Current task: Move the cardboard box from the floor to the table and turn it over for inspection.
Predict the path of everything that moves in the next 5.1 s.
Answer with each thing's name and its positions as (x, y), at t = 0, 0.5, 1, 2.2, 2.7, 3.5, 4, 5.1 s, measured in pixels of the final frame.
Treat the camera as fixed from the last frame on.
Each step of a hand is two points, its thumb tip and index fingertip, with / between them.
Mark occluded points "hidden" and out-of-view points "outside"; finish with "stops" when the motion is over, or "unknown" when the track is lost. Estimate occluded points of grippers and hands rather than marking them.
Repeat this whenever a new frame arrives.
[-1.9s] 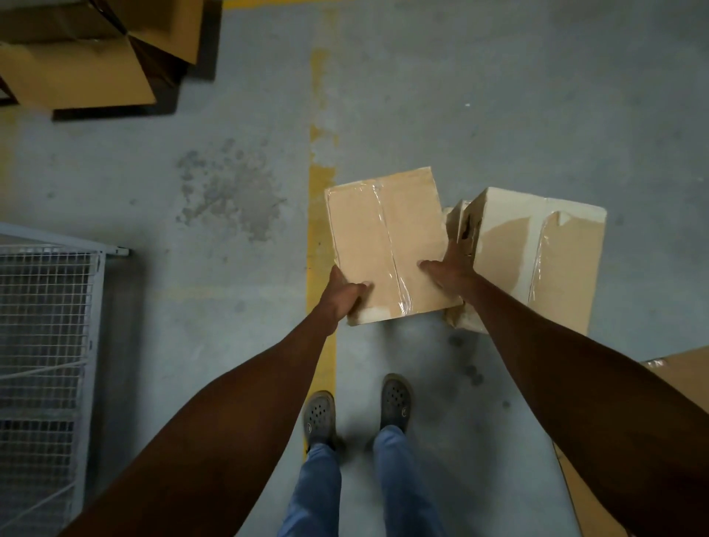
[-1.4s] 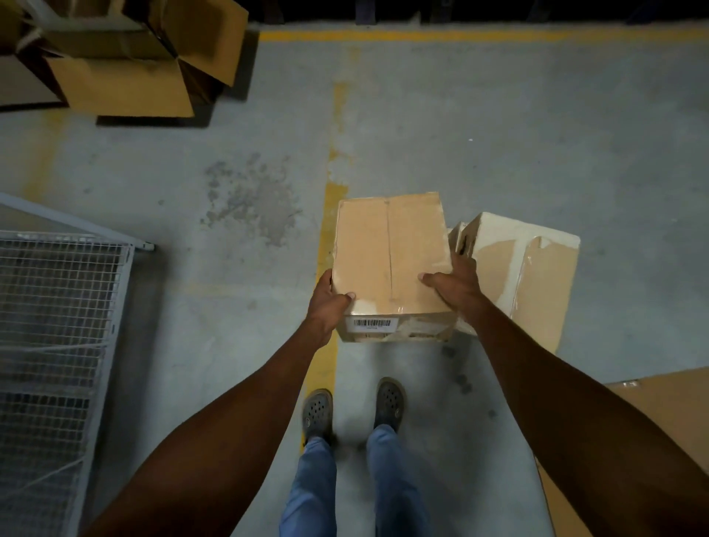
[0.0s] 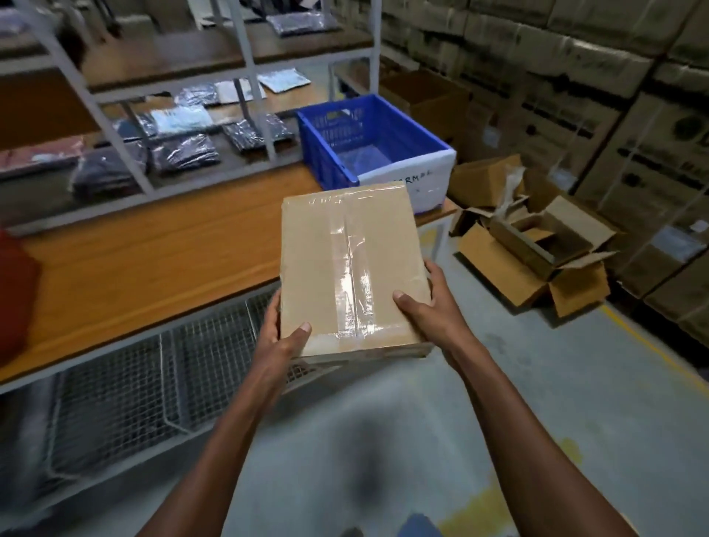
taped cardboard box with barcode labels: (354, 273) (289, 221) (276, 196) (261, 163) (261, 162) (266, 174) (274, 202) (270, 193)
left hand: (311, 326)/(283, 287) (253, 254)/(223, 239) (213, 177)/(223, 185) (214, 153)/(197, 138) (239, 171)/(209, 161) (239, 180)/(213, 166) (245, 202)/(214, 180) (269, 236)/(261, 210)
right hand: (396, 291)/(419, 257) (323, 218)/(333, 195) (300, 153)/(301, 167) (286, 136)/(295, 119) (285, 143)/(293, 117) (279, 138)/(286, 121) (288, 176)/(297, 159) (294, 224)/(283, 205)

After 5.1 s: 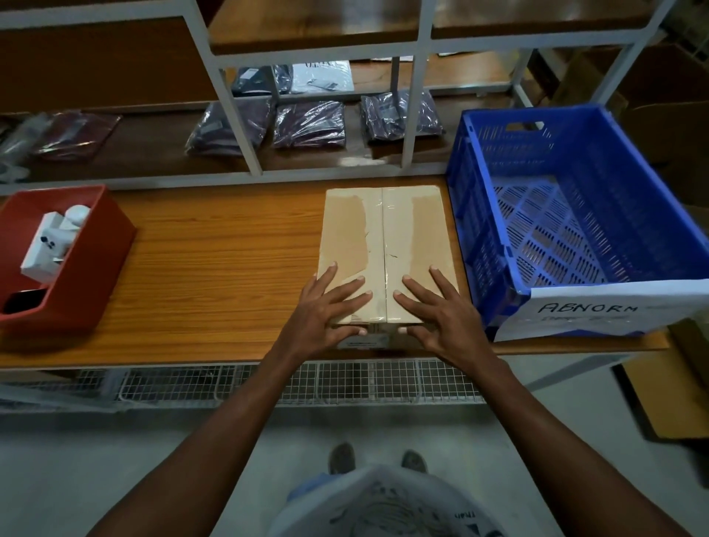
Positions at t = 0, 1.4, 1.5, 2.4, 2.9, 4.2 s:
taped cardboard box with barcode labels: (387, 264) (380, 219) (383, 238) (383, 247) (384, 241) (380, 246)
left hand: (363, 327)/(366, 284) (359, 255)/(338, 183) (355, 244)/(338, 185) (361, 263)/(355, 189) (362, 245)/(352, 195) (359, 236)/(341, 193)
right hand: (403, 326)/(397, 287) (384, 205)/(409, 155) (386, 227)/(402, 168) (383, 256)/(383, 183) (397, 242)/(412, 199) (383, 224)/(396, 186)

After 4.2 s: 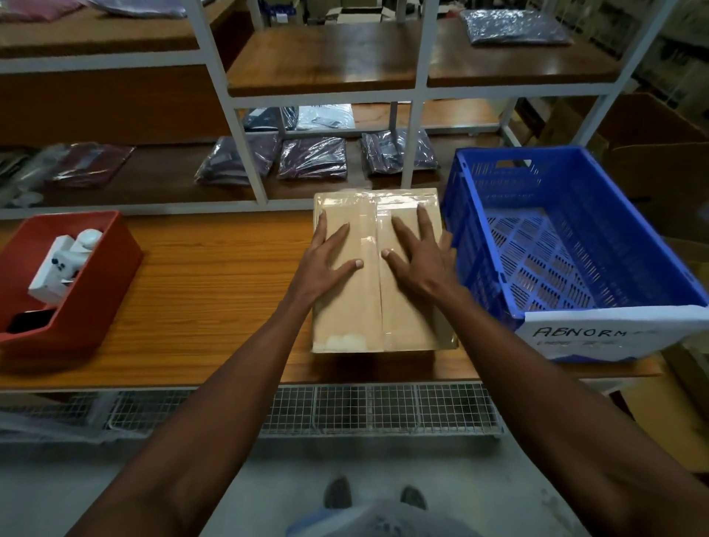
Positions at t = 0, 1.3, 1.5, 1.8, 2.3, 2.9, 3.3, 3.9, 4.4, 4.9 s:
taped cardboard box with barcode labels: (381, 271) (379, 292) (380, 283) (386, 278) (387, 238) (392, 247) (394, 249) (394, 250) (390, 274) (389, 259)
left hand: (361, 262)/(345, 221) (365, 333)/(363, 286) (367, 296)/(358, 260) (371, 246)/(356, 226) (365, 302)/(351, 219) (351, 245)/(350, 202) (351, 241)/(352, 205) (350, 242)/(353, 213) (347, 212)/(329, 193) (370, 287)/(319, 234)
right hand: (384, 250)/(397, 216) (382, 315)/(393, 272) (389, 303)/(398, 255) (410, 253)/(424, 224) (414, 195)/(437, 175) (397, 250)/(414, 208) (407, 245)/(418, 209) (410, 247)/(419, 210) (412, 222)/(429, 198) (393, 246)/(452, 183)

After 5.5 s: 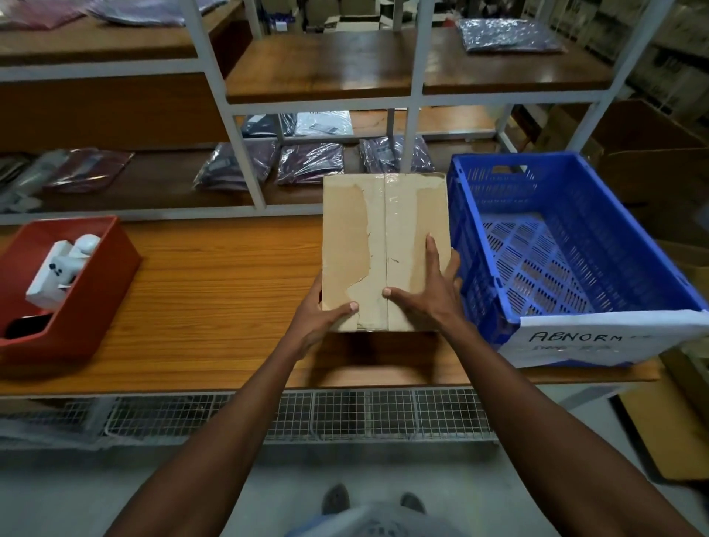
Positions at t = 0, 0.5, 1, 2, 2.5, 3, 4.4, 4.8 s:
taped cardboard box with barcode labels: (387, 252) (386, 255) (374, 240) (383, 239) (388, 249) (375, 248) (384, 237) (395, 258)
left hand: (361, 304)/(332, 268) (334, 299)/(325, 303) (335, 289)/(318, 281) (355, 264)/(342, 253) (357, 269)/(347, 249) (362, 277)/(338, 251) (367, 244)/(338, 209) (385, 299)/(340, 213)
right hand: (381, 292)/(430, 235) (391, 289)/(431, 235) (404, 279)/(433, 241) (405, 248)/(415, 232) (408, 234)/(414, 234) (403, 243)/(405, 232) (390, 253)/(415, 189) (411, 222)/(430, 214)

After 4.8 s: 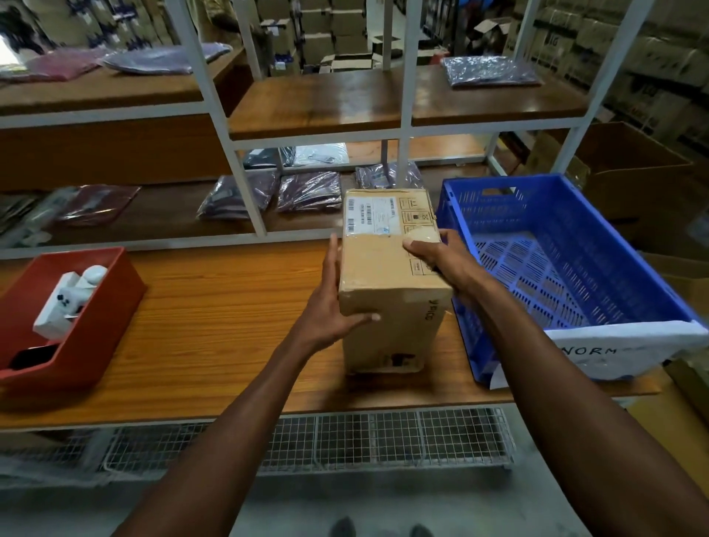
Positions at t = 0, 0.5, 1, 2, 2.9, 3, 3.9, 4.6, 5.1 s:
taped cardboard box with barcode labels: (391, 279) (377, 290) (387, 292) (393, 282) (366, 275) (370, 277) (369, 274) (370, 308) (373, 290)
left hand: (382, 319)/(337, 238) (351, 232)/(329, 230) (362, 282)/(343, 241) (363, 275)/(351, 210) (319, 248)/(314, 244) (321, 257)/(315, 250) (318, 298)/(297, 267) (325, 328)/(310, 289) (354, 306)/(329, 286)
right hand: (404, 244)/(422, 237) (382, 266)/(417, 227) (405, 239)/(403, 251) (392, 214)/(399, 222) (408, 250)/(417, 234) (406, 250)/(419, 233) (408, 288)/(423, 260) (419, 238)/(421, 243) (377, 265)/(403, 232)

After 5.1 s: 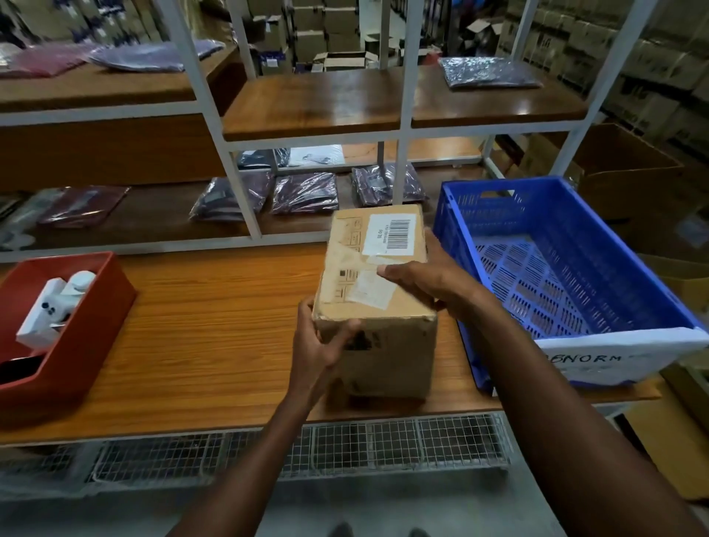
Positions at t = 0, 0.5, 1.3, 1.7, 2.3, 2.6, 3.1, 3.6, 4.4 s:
taped cardboard box with barcode labels: (377, 299) (372, 312) (381, 306) (380, 293) (377, 303) (378, 302) (380, 249) (413, 161) (640, 136)
left hand: (358, 317)/(331, 295) (327, 313)/(291, 247) (349, 306)/(303, 262) (351, 314)/(309, 263) (348, 338)/(318, 299) (341, 336)/(321, 304) (349, 270)/(314, 235) (359, 182)/(331, 141) (583, 146)/(558, 103)
right hand: (380, 273)/(406, 238) (396, 269)/(389, 245) (406, 334)/(455, 267) (413, 318)/(448, 261) (407, 324)/(432, 287) (408, 320)/(435, 285) (416, 267)/(440, 236) (462, 169)/(494, 131) outside

